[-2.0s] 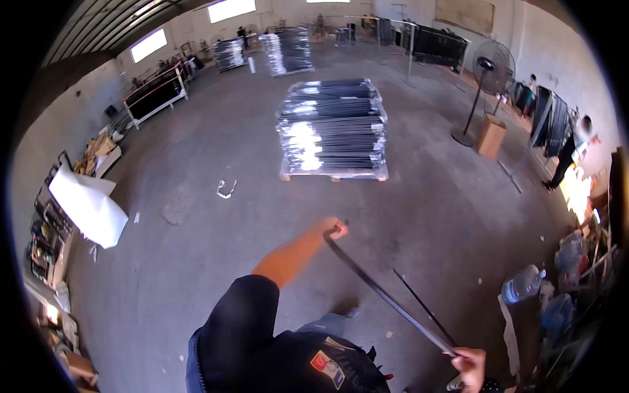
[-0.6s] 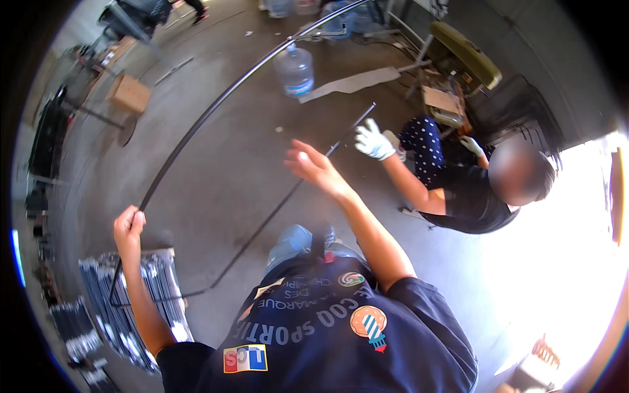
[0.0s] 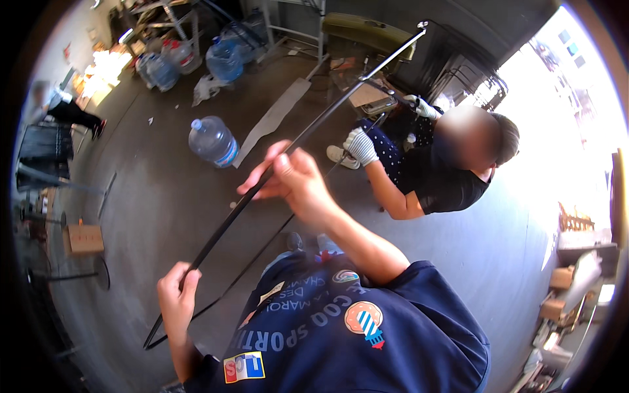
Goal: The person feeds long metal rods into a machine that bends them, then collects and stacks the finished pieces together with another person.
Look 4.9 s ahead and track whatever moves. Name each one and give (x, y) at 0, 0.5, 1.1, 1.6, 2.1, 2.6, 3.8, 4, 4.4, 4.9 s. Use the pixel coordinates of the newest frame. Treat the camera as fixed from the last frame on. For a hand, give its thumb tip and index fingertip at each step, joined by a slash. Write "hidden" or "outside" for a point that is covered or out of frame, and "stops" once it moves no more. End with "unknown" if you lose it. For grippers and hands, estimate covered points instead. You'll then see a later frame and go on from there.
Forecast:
black U-shaped metal rod: (254, 191) (346, 77) (382, 57) (375, 63) (366, 61) (362, 58) (357, 62) stops
left hand: (193, 270)/(194, 278) (247, 123)/(237, 140) (301, 78)/(288, 90) (308, 80)/(296, 89) (316, 71)/(305, 78) (348, 60)/(340, 66) (344, 65)/(336, 71) stops
right hand: (281, 152)/(269, 156) (386, 59)/(379, 60) (413, 48)/(404, 46) (399, 51)/(391, 49) (387, 54)/(382, 54) (385, 51)/(380, 52) (376, 53)/(370, 54) stops

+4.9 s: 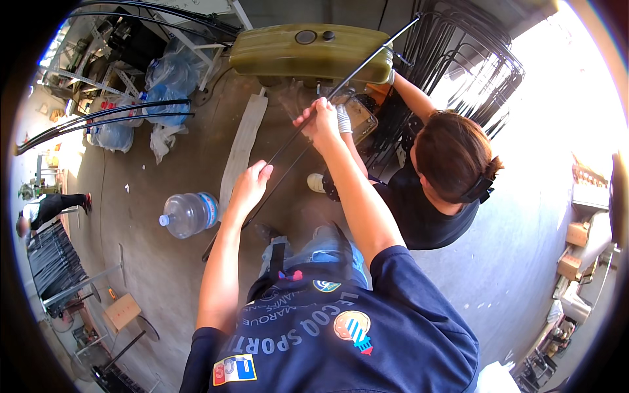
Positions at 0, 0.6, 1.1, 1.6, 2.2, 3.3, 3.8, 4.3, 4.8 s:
black U-shaped metal rod: (289, 140) (290, 136) (289, 133) (287, 141) (294, 138) (293, 142) (293, 143) (281, 157) (200, 212)
left hand: (271, 166)/(265, 173) (271, 159)/(265, 165) (271, 160)/(264, 164) (269, 169)/(263, 171) (278, 164)/(271, 168) (275, 171)/(268, 178) (274, 171)/(267, 177) (258, 191)/(253, 199) (155, 295)/(149, 304)
right hand: (321, 98)/(313, 107) (321, 92)/(315, 101) (321, 94)/(314, 102) (317, 101)/(311, 110) (328, 95)/(321, 103) (322, 103)/(316, 112) (323, 103)/(316, 112) (310, 117)/(302, 126) (146, 241)/(161, 263)

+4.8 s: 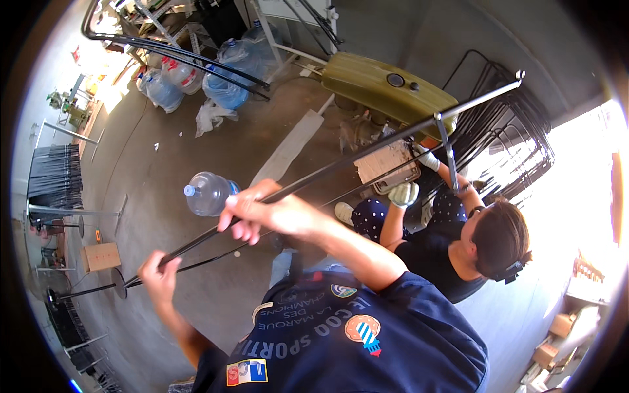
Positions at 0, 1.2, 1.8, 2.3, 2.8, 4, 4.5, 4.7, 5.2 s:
black U-shaped metal rod: (275, 196) (110, 12) outside (168, 3) (170, 7) outside (224, 15) (231, 16) (257, 15)
right hand: (228, 200)/(226, 228) (190, 22)/(177, 31) (213, 1)/(214, 6) (187, 15)/(175, 24) (199, 34)/(219, 12) (240, 5)/(239, 9) (239, 38)/(244, 34) (245, 53)/(255, 44) (415, 244)/(437, 293)

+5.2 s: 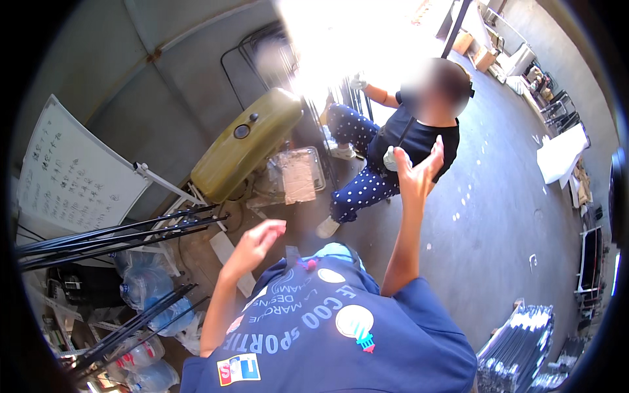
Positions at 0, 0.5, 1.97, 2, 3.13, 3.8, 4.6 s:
black U-shaped metal rod: (450, 44) (326, 134) (353, 189) (348, 187) (323, 197) (336, 198) (335, 197)
left hand: (278, 235)/(283, 228) (505, 161)/(375, 33) (311, 378)/(307, 373) (316, 374)/(313, 370) (343, 229)/(352, 243) (360, 220)/(367, 234) (360, 217)/(368, 230)
right hand: (402, 149)/(436, 140) (396, 151)/(391, 145) (354, 182)/(352, 181) (350, 180)/(348, 179) (315, 156)/(313, 147) (325, 151)/(322, 142) (322, 152)/(319, 142)

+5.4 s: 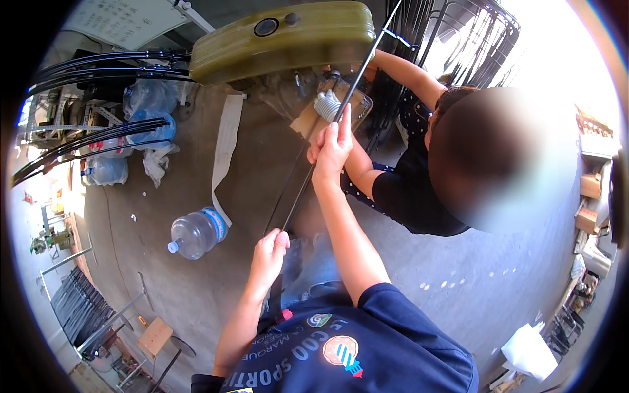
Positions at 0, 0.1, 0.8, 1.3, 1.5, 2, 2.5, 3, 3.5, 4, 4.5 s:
black U-shaped metal rod: (308, 179) (311, 180) (289, 188) (293, 196) (294, 197) (274, 223) (211, 307) (134, 314) (86, 332) hidden hidden
left hand: (285, 231)/(284, 248) (287, 233)/(287, 250) (276, 231)/(275, 246) (282, 230)/(280, 245) (281, 231)/(278, 245) (266, 258)/(267, 272) (222, 298)/(226, 311) (158, 359)/(156, 361) (88, 374)/(85, 376) unknown

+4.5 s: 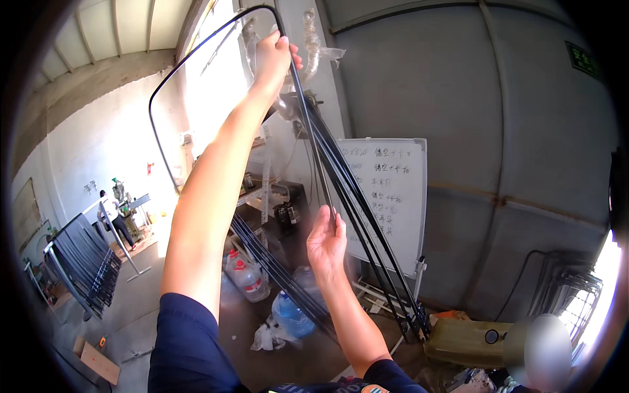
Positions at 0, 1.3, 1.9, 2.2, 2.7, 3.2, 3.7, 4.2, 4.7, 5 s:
black U-shaped metal rod: (313, 142) (454, 336) stops
left hand: (286, 37)/(287, 34) (360, 311)/(364, 305) (423, 391)/(427, 391) outside outside outside outside outside stops
right hand: (338, 217)/(332, 211) (394, 387)/(384, 376) outside outside stops

